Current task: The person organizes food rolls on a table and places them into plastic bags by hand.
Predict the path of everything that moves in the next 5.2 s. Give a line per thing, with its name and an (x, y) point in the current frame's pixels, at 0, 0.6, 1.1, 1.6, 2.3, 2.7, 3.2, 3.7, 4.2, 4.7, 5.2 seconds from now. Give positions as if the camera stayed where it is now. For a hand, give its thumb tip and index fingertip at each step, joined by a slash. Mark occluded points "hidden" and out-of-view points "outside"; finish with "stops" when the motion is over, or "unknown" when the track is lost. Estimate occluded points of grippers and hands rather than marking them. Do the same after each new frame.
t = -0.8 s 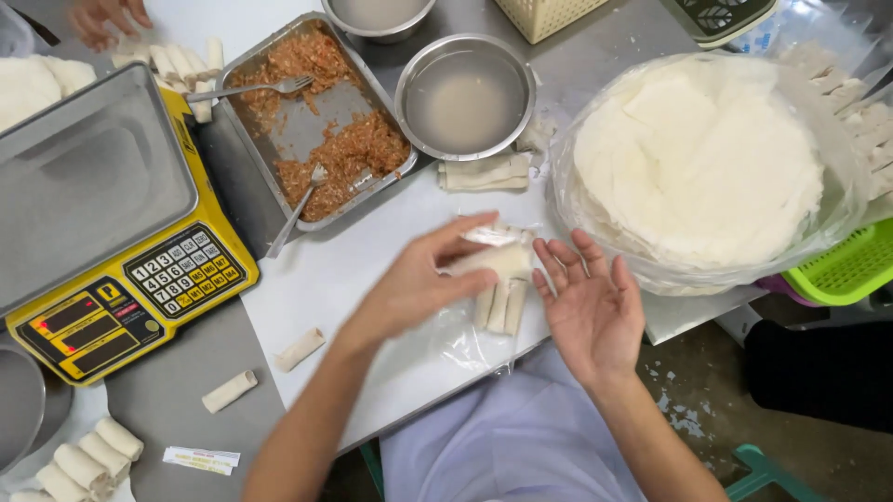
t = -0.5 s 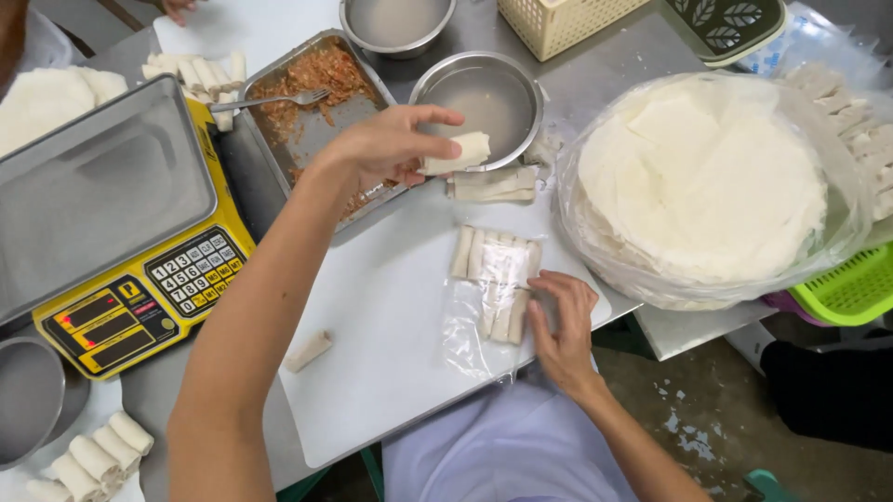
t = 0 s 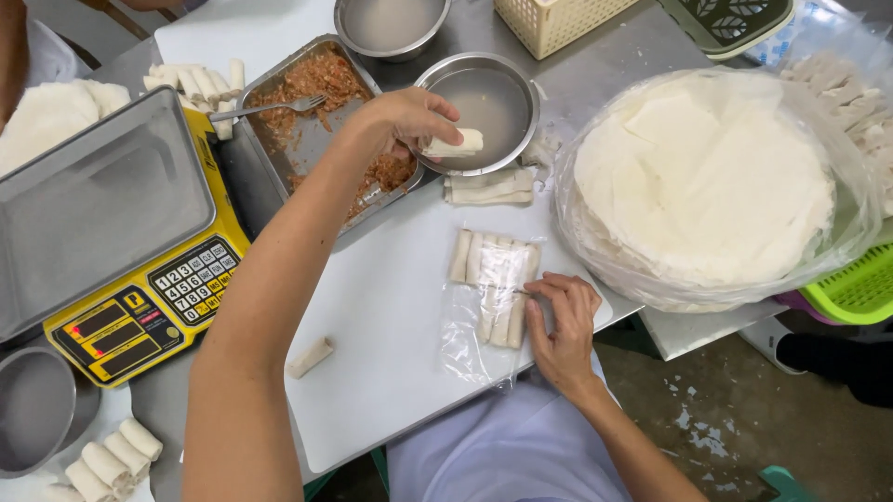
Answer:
bunch of three spring rolls: (452, 142) (449, 106) (415, 123) (442, 416) (451, 360) (444, 359) (452, 344) (464, 308) (466, 307) (469, 310) hidden
clear plastic bag of spring rolls: (490, 298) (490, 298) (490, 298) (472, 301) (459, 312) (475, 306) (475, 298) (476, 299) (484, 296) (482, 303) (580, 438)
left hand: (459, 143)/(460, 123) (421, 117)/(470, 105) (404, 137)/(411, 85) (457, 430)/(387, 388) (459, 365)/(428, 348) (456, 397)/(444, 369) (427, 360)/(431, 353) (433, 363)/(439, 341) (462, 334)/(471, 314) (500, 405)/(492, 354) (541, 385)/(538, 398)
right hand: (533, 300)/(530, 289) (523, 322)/(525, 309) (492, 367)/(490, 371) (472, 369)/(475, 374) (462, 379)/(460, 382) (476, 384)/(468, 377) (450, 370)/(454, 336) (492, 352)/(482, 326) (490, 344)/(484, 318) (496, 396)/(494, 384) (556, 496)/(582, 361)

